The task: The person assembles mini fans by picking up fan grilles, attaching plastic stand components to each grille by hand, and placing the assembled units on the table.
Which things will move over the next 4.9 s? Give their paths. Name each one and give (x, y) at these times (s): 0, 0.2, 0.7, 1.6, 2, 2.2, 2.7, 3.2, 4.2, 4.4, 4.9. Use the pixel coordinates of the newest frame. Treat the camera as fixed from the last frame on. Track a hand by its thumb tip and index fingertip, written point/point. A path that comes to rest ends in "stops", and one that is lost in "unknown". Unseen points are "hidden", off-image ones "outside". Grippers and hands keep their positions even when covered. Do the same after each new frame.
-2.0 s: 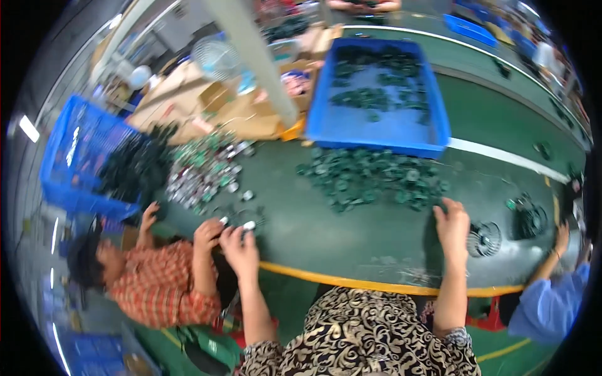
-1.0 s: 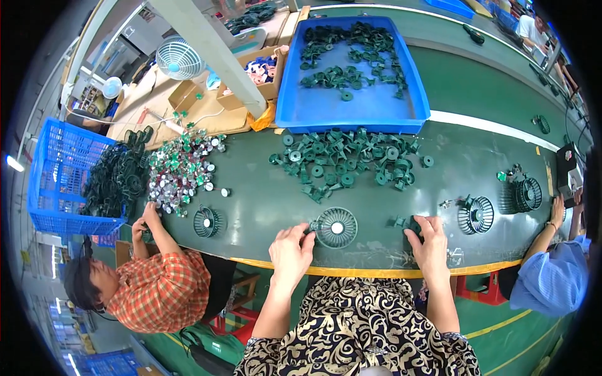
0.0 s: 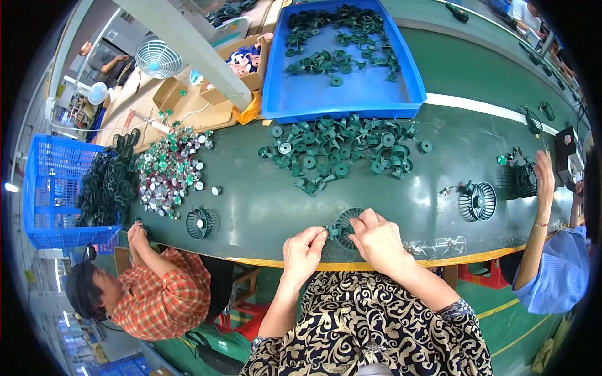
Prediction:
green fan grille with motor: (352, 228) (353, 228) (358, 228) (490, 196) (485, 197) stops
green fan grille with motor: (199, 223) (199, 223) (199, 223) (226, 206) (269, 218) (330, 225) (336, 229) (341, 231) (335, 235) stops
green plastic stand piece: (424, 147) (424, 147) (424, 147) (424, 147) (424, 147) (420, 142) (419, 191) (415, 207) (322, 237) (321, 239) hidden
left hand: (323, 232)/(322, 232) (329, 226)/(324, 223) (339, 225)/(327, 213) (220, 213)/(214, 210) (261, 226)/(260, 222) (318, 236)/(318, 227) (310, 220)/(317, 202) (312, 235)/(309, 225) (305, 241)/(306, 239) (306, 242)/(307, 240) (317, 233)/(303, 225)
right hand: (353, 238)/(353, 223) (355, 237)/(356, 222) (352, 252)/(352, 226) (475, 208)/(480, 200) (432, 170)/(437, 158) (420, 147)/(425, 135) (424, 194)/(429, 182) (417, 215)/(424, 200) (337, 244)/(338, 227) (338, 246)/(339, 229) (337, 244)/(343, 235)

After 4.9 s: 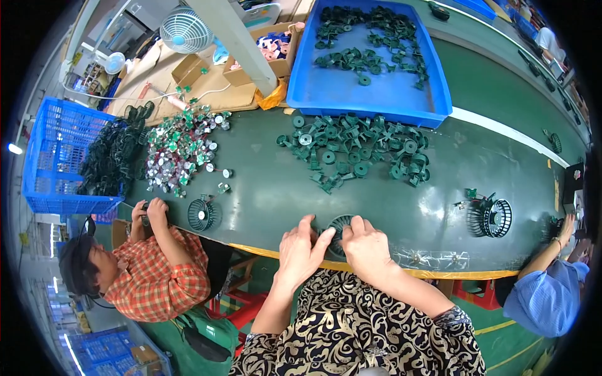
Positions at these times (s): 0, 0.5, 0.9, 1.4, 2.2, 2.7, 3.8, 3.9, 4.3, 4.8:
green fan grille with motor: (343, 235) (349, 235) (347, 234) (344, 234) (349, 238) (386, 226) (527, 201) stops
green fan grille with motor: hidden hidden hidden hidden (227, 217) (237, 207) (304, 200) (304, 200) (301, 200) (296, 196)
green plastic stand piece: hidden hidden hidden hidden hidden hidden hidden hidden (334, 179) (389, 187)
left hand: (327, 230)/(313, 220) (334, 229)/(308, 205) (339, 233)/(309, 204) (334, 231)/(316, 207) (337, 227)/(323, 208) (237, 214)/(232, 201) (294, 235)/(287, 220) (298, 233)/(283, 212) (308, 221)/(276, 187) (304, 212)/(272, 185)
right hand: (344, 244)/(352, 235) (349, 241)/(355, 234) (351, 238)/(354, 232) (344, 244)/(352, 234) (343, 260)/(346, 231) (378, 250)/(378, 238) (512, 196)/(520, 189) (483, 193)/(489, 184) (350, 192)/(340, 174) (386, 196)/(387, 179)

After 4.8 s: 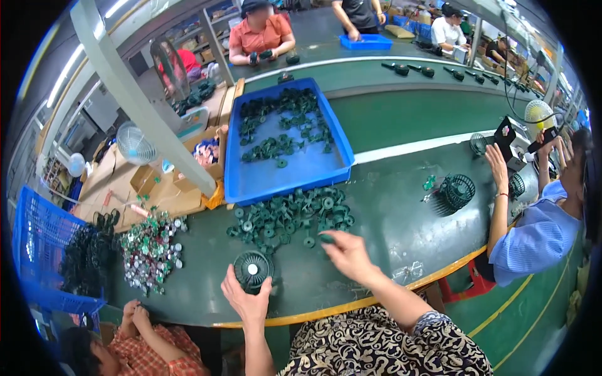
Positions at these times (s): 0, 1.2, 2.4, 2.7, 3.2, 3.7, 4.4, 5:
green fan grille with motor: (253, 269) (320, 283) (323, 282) (456, 187) (464, 186) stops
green fan grille with motor: (177, 304) (177, 304) (177, 304) (256, 269) (303, 284) (312, 286) (318, 289) (321, 289)
green plastic stand piece: (325, 239) (317, 287) hidden hidden hidden hidden hidden hidden
green plastic stand piece: hidden hidden hidden hidden hidden (350, 211) (379, 232) (314, 294)
left hand: (265, 281)/(231, 265) (296, 295)/(294, 291) (300, 287)/(292, 276) (265, 288)/(258, 279) (311, 304)/(309, 298) (303, 308)/(288, 284) (295, 297)/(293, 292) (297, 299)/(296, 296)
right hand: (326, 246)/(322, 234) (326, 289)/(328, 275) (331, 306)/(328, 297) (443, 203)/(445, 197) (422, 204)/(426, 196) (353, 212)/(357, 202) (386, 232)/(385, 218) (324, 300)/(325, 285)

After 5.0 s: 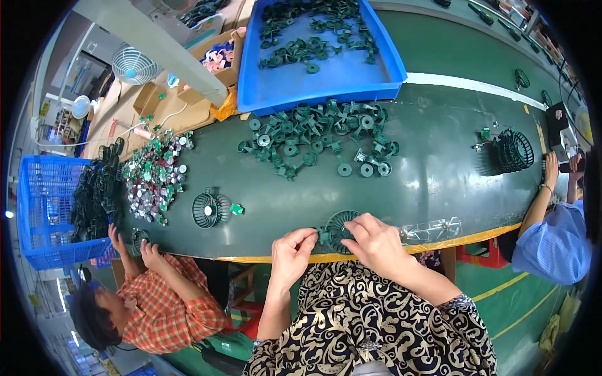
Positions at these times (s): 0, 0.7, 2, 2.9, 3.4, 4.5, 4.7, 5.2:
green fan grille with motor: (345, 231) (342, 231) (456, 177) stops
green fan grille with motor: (208, 210) (208, 210) (314, 221) (322, 223) (332, 229) (333, 231) (334, 231) (380, 205)
green plastic stand piece: hidden (382, 168) (377, 165) (366, 166) (375, 190) hidden hidden hidden
left hand: (313, 236)/(313, 232) (328, 228)/(311, 213) (298, 242)/(306, 202) (294, 225)/(290, 210) (300, 237)/(298, 230) (312, 231)/(306, 227) (317, 229)/(304, 216) (302, 232)/(292, 212)
right hand: (346, 242)/(349, 225) (344, 242)/(347, 226) (378, 173)/(381, 162) (367, 173)/(369, 162) (385, 199)/(386, 187) (344, 240)/(342, 230) (338, 240)/(341, 228) (373, 235)/(373, 223)

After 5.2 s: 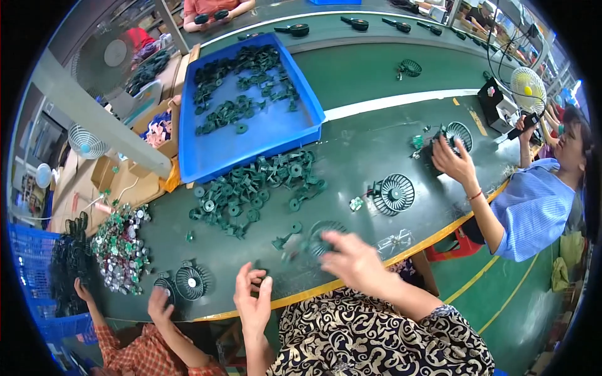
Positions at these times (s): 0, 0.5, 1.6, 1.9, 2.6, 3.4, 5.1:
green fan grille with motor: (326, 240) (403, 189) (403, 189) (403, 189) (403, 189) (403, 189) hidden
green fan grille with motor: (192, 282) (193, 280) (269, 267) (270, 267) (283, 267) (283, 268) (407, 185)
green fan grille with motor: hidden (166, 291) (166, 291) (166, 291) (166, 291) (166, 291) (271, 265)
green plastic stand piece: (290, 233) (290, 233) (341, 235) (340, 232) (282, 272) hidden hidden
left hand: (264, 280)/(250, 264) (211, 290)/(200, 282) (245, 282)/(244, 264) (247, 276)/(243, 266) (258, 277)/(257, 276) (272, 267)/(254, 255) (255, 283)/(246, 272)
right hand: (329, 268)/(326, 257) (373, 209)/(380, 197) (344, 230)/(343, 219) (348, 233)/(347, 217) (292, 276)/(295, 258) (296, 268)/(296, 263) (312, 208)/(312, 196)

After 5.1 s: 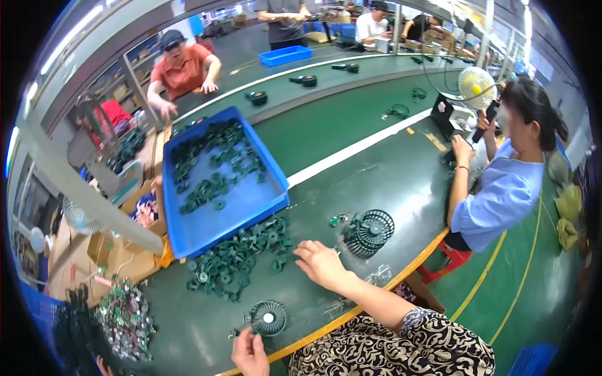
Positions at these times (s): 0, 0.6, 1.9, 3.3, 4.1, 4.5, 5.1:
green fan grille with motor: (268, 318) (272, 312) (285, 315) (361, 232) (423, 171) stops
green fan grille with motor: hidden (177, 348) (177, 348) (177, 348) (177, 344) (184, 347) (261, 314)
green plastic stand piece: (293, 251) (309, 276) (281, 320) hidden hidden hidden hidden
left hand: (258, 337)/(248, 328) (251, 326)/(241, 316) (268, 326)/(267, 327) (252, 320)/(238, 312) (191, 343)/(184, 339) (182, 353)/(177, 349) (258, 335)/(252, 326)
right hand: (298, 263)/(297, 252) (315, 284)/(318, 271) (296, 321)/(289, 310) (349, 264)/(349, 253) (429, 172)/(434, 162) (332, 245)/(333, 235) (280, 273)/(286, 265)

